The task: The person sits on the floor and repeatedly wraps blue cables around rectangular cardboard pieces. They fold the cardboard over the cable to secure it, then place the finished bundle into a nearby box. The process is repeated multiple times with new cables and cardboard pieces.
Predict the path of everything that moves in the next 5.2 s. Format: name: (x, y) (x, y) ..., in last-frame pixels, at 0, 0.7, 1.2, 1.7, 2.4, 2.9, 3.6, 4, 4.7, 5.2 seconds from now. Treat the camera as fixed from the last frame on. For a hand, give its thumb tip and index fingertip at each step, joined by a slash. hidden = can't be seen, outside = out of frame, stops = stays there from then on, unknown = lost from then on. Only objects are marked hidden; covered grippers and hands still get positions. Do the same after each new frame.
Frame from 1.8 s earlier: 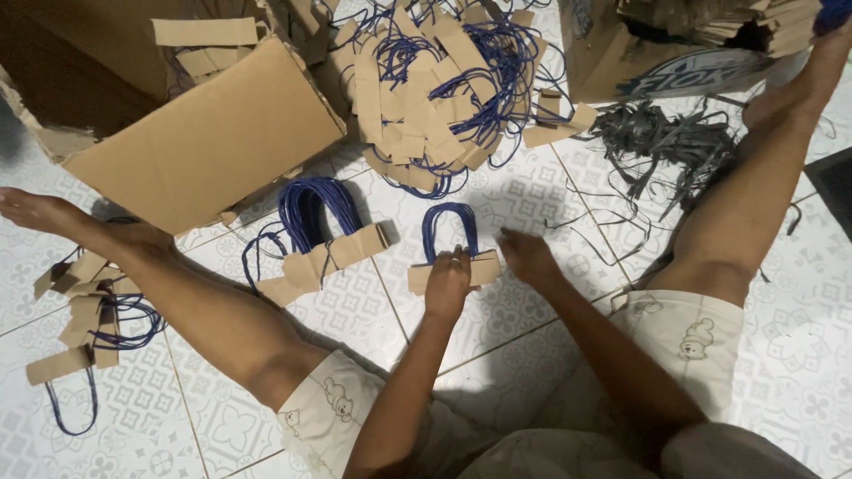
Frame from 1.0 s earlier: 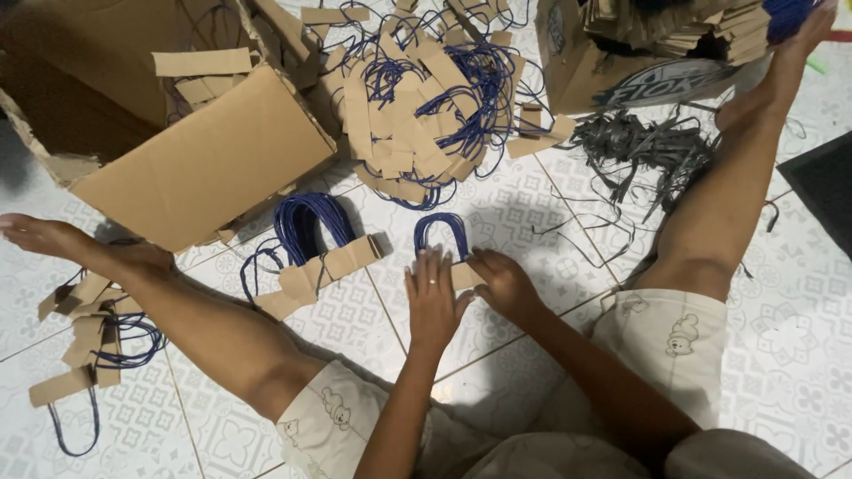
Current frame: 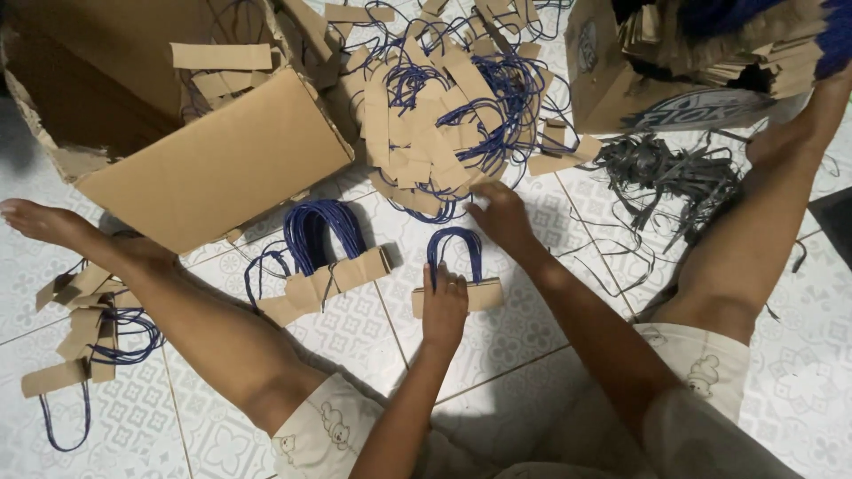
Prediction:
cardboard strip with blue cord loop: hidden (459, 143) (466, 289) (460, 289) hidden hidden hidden hidden hidden hidden
cardboard strip with blue cord loop: hidden hidden hidden hidden hidden hidden (447, 151) (452, 150) (467, 277) (462, 296)
left hand: (464, 314)/(458, 278) (486, 319)/(465, 262) (443, 288)/(421, 266) (453, 291)/(450, 266) (480, 305)/(462, 270) (501, 312)/(468, 255) (494, 311)/(462, 254) (470, 271)/(449, 236) (463, 272)/(444, 272) (462, 290)/(446, 281)
right hand: (467, 208)/(471, 188) (480, 177)/(486, 163) (504, 279)/(502, 273) (484, 299)/(480, 271) (490, 300)/(484, 270) (486, 224)/(495, 224) (458, 168)/(461, 150) (451, 162)/(460, 155) (488, 286)/(508, 230) (485, 276)/(490, 261)

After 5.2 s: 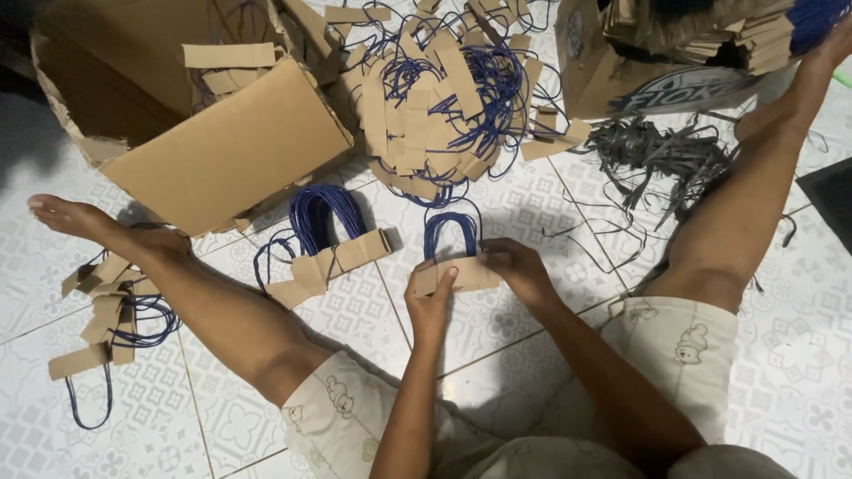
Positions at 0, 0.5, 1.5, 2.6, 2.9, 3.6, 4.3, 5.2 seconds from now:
stack of cardboard strips with blue cord loops: (453, 258) (453, 258) (453, 258) (461, 269) (458, 271) (455, 271) (450, 279) (461, 275)
left hand: (456, 269)/(440, 262) (439, 272)/(437, 270) (445, 276)/(437, 269) (437, 276)/(419, 271) (437, 278)/(433, 272) (478, 297)/(464, 261) (484, 295)/(462, 275) (477, 281)/(464, 264)
right hand: (477, 255)/(482, 243) (477, 260)/(479, 254) (481, 209)/(474, 221) (483, 272)/(486, 264) (480, 277)/(476, 268) (489, 286)/(476, 261) (454, 237)/(463, 232) (466, 256)/(472, 227)

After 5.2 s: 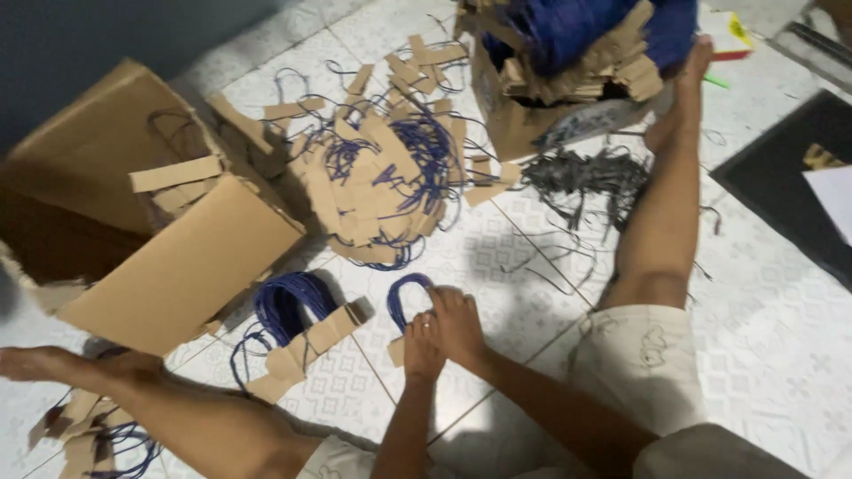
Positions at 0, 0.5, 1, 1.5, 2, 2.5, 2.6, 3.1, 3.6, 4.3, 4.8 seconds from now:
stack of cardboard strips with blue cord loops: (422, 337) (423, 339) (419, 338) (416, 338) (411, 334) stops
cardboard strip with blue cord loop: hidden hidden hidden hidden hidden (386, 221) (387, 221) (404, 314) (415, 340) (416, 340) hidden
left hand: (449, 334)/(432, 321) (449, 341)/(432, 325) (455, 346)/(428, 320) (446, 363)/(424, 330) (424, 351)/(415, 311) (404, 333)/(416, 315) (402, 334)/(412, 314) (369, 329)/(378, 311) (400, 343)/(395, 341) (417, 360)/(395, 328) (416, 356)/(410, 321)
right hand: (426, 316)/(426, 286) (450, 324)/(448, 323) (450, 333)/(432, 316) (443, 363)/(430, 333) (418, 279)/(415, 275) (395, 221)/(399, 227) (400, 221)/(403, 229) (433, 271)/(430, 265) (443, 330)/(442, 317) (439, 351)/(430, 320) (449, 343)/(424, 321)

